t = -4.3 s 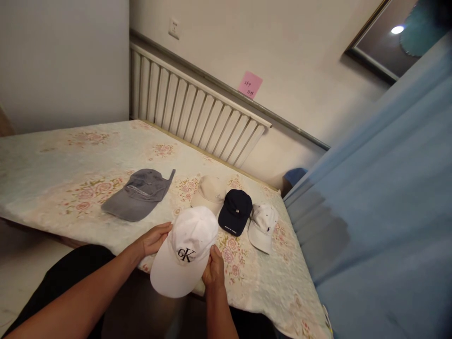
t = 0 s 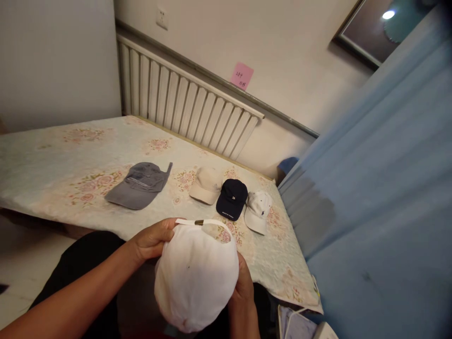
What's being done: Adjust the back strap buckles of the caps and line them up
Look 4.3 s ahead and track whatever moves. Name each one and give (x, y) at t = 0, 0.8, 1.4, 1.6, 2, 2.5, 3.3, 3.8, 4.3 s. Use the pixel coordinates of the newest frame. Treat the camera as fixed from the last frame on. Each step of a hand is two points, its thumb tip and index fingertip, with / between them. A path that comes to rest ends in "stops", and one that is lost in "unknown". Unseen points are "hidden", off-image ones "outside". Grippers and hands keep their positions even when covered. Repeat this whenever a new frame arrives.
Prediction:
white CK logo cap: (197, 275) (190, 289) (192, 293) (190, 294) (189, 298) (193, 292) (204, 260) (222, 260) (238, 254)
left hand: (179, 238)/(195, 226) (172, 254)/(189, 245) (190, 246)/(192, 251) (192, 245)/(192, 252) (190, 260)/(189, 263) (198, 244)/(199, 249) (209, 217)/(216, 213) (216, 213)/(222, 217) (225, 243)/(232, 244)
right hand: (223, 258)/(216, 243) (227, 268)/(224, 267) (227, 266)/(226, 264) (225, 268)/(223, 265) (224, 262)/(221, 264) (225, 261)/(221, 259) (218, 269)/(213, 256) (239, 268)/(238, 257) (253, 266)/(252, 263)

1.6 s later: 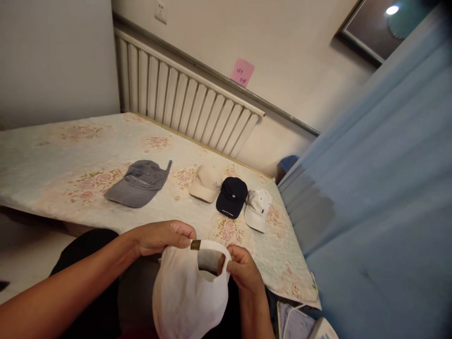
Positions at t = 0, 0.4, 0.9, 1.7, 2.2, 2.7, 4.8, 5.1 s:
white CK logo cap: (191, 292) (190, 297) (193, 290) (204, 258) (222, 258) (238, 252) (248, 225) (247, 227)
left hand: (192, 244)/(192, 250) (190, 258)/(189, 261) (199, 242)/(199, 247) (209, 215)/(216, 211) (216, 212)/(222, 215) (225, 241)/(232, 242) (240, 216)/(239, 219) (235, 221)/(233, 224)
right hand: (225, 266)/(223, 263) (224, 260)/(221, 262) (225, 259)/(221, 257) (218, 267)/(213, 253) (239, 265)/(238, 255) (253, 264)/(251, 260) (261, 227)/(260, 227) (263, 237)/(261, 236)

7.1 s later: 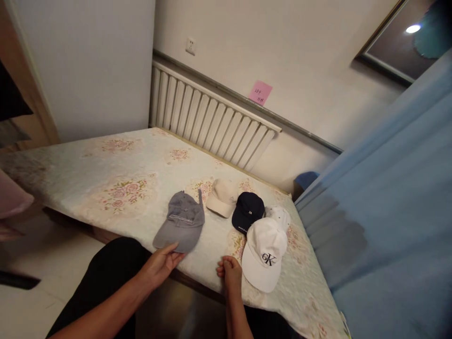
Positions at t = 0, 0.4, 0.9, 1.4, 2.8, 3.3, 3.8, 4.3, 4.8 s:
gray embroidered cap: (181, 221) (193, 239) (192, 259) (191, 279) (193, 275) (197, 279) (204, 264) (210, 239) (209, 224)
left hand: (181, 245)/(181, 235) (191, 271)/(192, 264) (178, 245)/(188, 245) (179, 249)/(189, 250) (185, 239)/(200, 241) (184, 241)/(197, 240) (195, 232)/(211, 237) (206, 220)/(214, 216) (206, 210)/(213, 209)
right hand: (223, 256)/(223, 259) (207, 254)/(205, 247) (214, 274)/(211, 262) (219, 283)/(210, 268) (238, 271)/(231, 259) (238, 266)/(236, 251) (237, 259)/(235, 249) (246, 240)/(242, 229) (237, 220)/(236, 217)

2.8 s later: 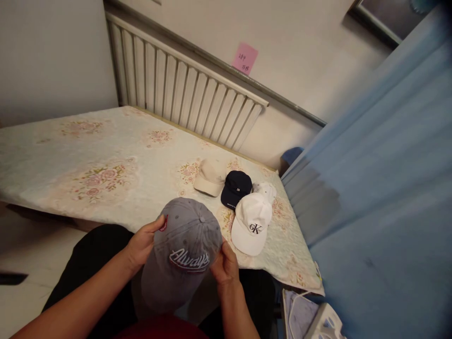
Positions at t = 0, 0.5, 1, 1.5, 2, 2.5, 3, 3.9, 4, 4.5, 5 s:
gray embroidered cap: (184, 251) (188, 255) (193, 241) (197, 218) (195, 205) (193, 229) (191, 236) (187, 235) stops
left hand: (169, 220)/(185, 221) (169, 222)/(183, 219) (176, 212)/(195, 215) (186, 198)/(196, 194) (188, 190)/(195, 188) (194, 221)/(196, 217) (201, 224)/(197, 227) (196, 230)/(197, 227) (197, 230)/(196, 227) (196, 229)/(194, 228) (193, 229)/(197, 224)
right hand: (223, 242)/(217, 233) (224, 238)/(222, 226) (223, 232)/(221, 223) (229, 214)/(226, 204) (221, 197)/(220, 195) (218, 218)/(218, 214) (210, 222)/(209, 222) (201, 225)/(203, 230) (201, 225)/(203, 230) (199, 226)/(202, 230) (201, 223)/(201, 230)

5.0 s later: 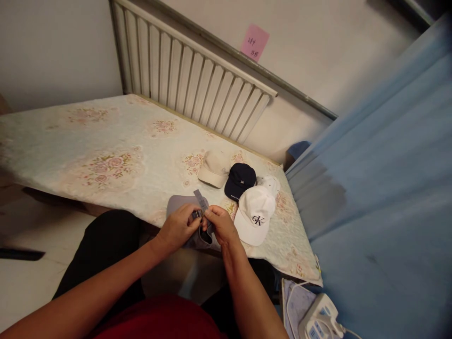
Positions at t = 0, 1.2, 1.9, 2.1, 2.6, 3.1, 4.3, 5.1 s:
left hand: (198, 217)/(201, 212) (193, 218)/(194, 210) (195, 221)/(197, 213) (195, 221)/(197, 214) (194, 217)/(188, 212) (196, 214)/(192, 220) (188, 208)/(180, 213) (189, 211)/(191, 207)
right hand: (205, 211)/(206, 218) (206, 214)/(205, 218) (200, 215)/(203, 220) (199, 214)/(201, 218) (199, 214)/(200, 219) (192, 222)/(190, 214) (213, 216)/(210, 213) (215, 210)/(213, 208)

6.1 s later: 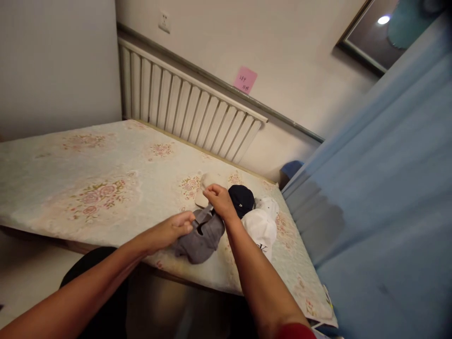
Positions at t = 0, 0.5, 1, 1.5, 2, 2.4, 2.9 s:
gray embroidered cap: (200, 235) (159, 201) (170, 221) (168, 223) stops
left hand: (195, 226)/(193, 229) (183, 201)/(183, 203) (192, 225)/(192, 227) (192, 237)/(191, 240) (190, 241)/(189, 244) (189, 248)/(188, 247) (192, 249)/(193, 248)
right hand: (204, 192)/(207, 197) (186, 160)/(189, 165) (216, 215)/(215, 217) (199, 227)/(198, 231) (194, 238)/(197, 239) (196, 240)/(196, 240) (198, 244)/(200, 243)

